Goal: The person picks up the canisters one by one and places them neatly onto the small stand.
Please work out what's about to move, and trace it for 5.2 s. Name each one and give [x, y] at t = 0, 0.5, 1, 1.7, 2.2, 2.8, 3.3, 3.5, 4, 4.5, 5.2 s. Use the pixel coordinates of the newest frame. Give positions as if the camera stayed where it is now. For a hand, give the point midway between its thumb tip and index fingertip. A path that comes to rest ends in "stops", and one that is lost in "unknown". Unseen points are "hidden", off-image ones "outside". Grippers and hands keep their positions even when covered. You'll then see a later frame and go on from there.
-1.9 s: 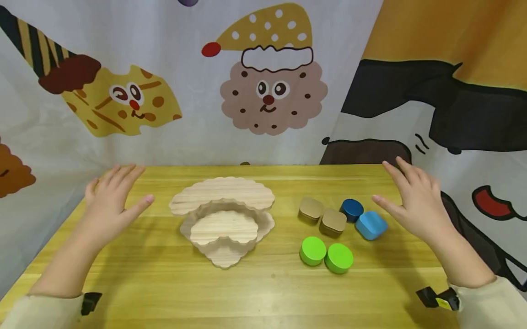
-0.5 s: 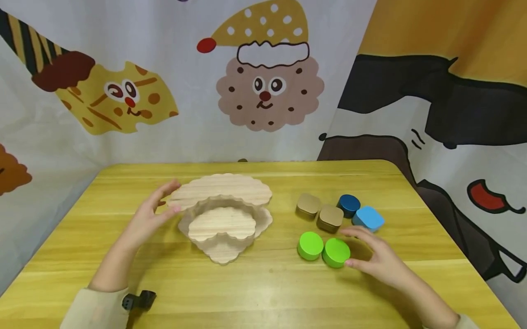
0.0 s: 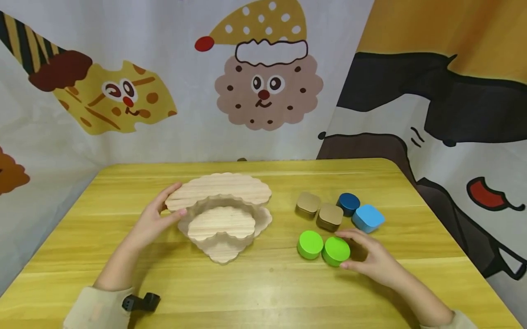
round green canister: [336, 251] [336, 252] [336, 252] [338, 244] [335, 236] [324, 219] [308, 209] [301, 206] [277, 197] [248, 193] [211, 185]
right hand: [339, 251] [336, 251] [335, 250] [339, 242] [336, 234] [325, 219] [309, 209] [301, 206] [275, 196] [246, 192] [207, 183]

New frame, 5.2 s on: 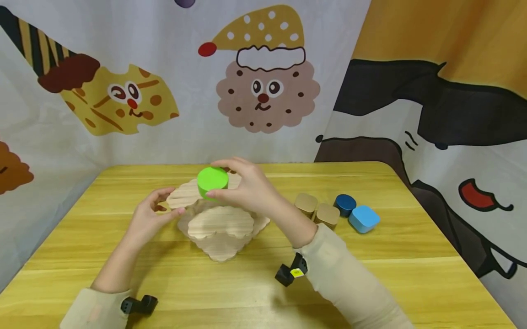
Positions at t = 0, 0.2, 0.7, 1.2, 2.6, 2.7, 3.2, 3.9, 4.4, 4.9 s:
round green canister: [212, 183] [202, 181] [184, 182] [177, 188] stops
right hand: [209, 181] [198, 179] [179, 180] [172, 184] [174, 184] [176, 184] [190, 194] [232, 210] [266, 223] [287, 231]

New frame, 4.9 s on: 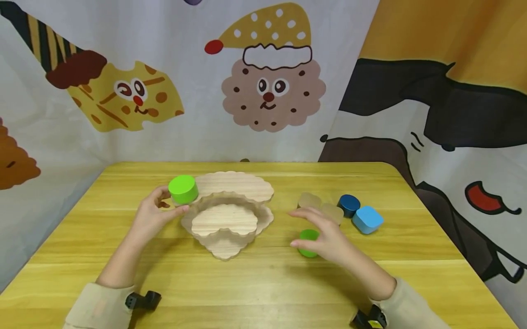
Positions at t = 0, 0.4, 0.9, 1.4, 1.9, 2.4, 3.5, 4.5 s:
round green canister: [309, 243] [309, 243] [310, 244] [310, 244] [311, 241] [312, 233] [290, 209] [239, 177]
right hand: [291, 230] [305, 236] [310, 242] [309, 242] [310, 239] [311, 233] [286, 207] [235, 173]

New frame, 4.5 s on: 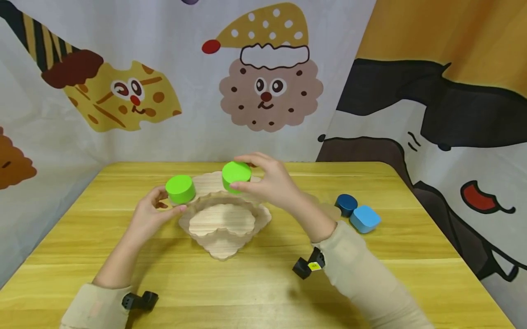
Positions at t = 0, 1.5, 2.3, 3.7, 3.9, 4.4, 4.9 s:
round green canister: [236, 177] [208, 178] stops
right hand: [233, 173] [203, 173] [202, 171] [248, 200] [259, 203] [285, 209] [309, 208]

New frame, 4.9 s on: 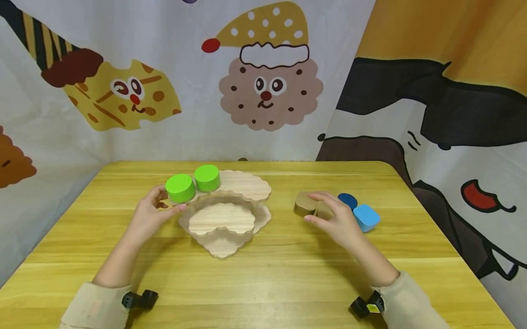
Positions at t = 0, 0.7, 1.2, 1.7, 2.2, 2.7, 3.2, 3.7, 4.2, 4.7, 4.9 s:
light blue square canister: [366, 218] [366, 218] [366, 218] [365, 219] [365, 219] [368, 215] [353, 213] [321, 209] [290, 194] [260, 181] [251, 177]
right hand: [309, 207] [349, 208] [367, 210] [367, 215] [367, 216] [369, 212] [353, 211] [321, 206] [289, 192] [259, 179] [250, 174]

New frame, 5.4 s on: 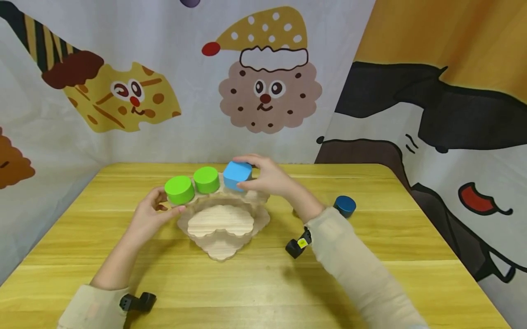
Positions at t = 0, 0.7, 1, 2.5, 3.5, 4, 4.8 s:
dark blue round canister: [345, 207] [345, 207] [345, 207] [345, 207] [346, 206] [346, 205] [350, 195]
right hand: [236, 173] [231, 174] [240, 170] [343, 192] [347, 203] [347, 202] [349, 191]

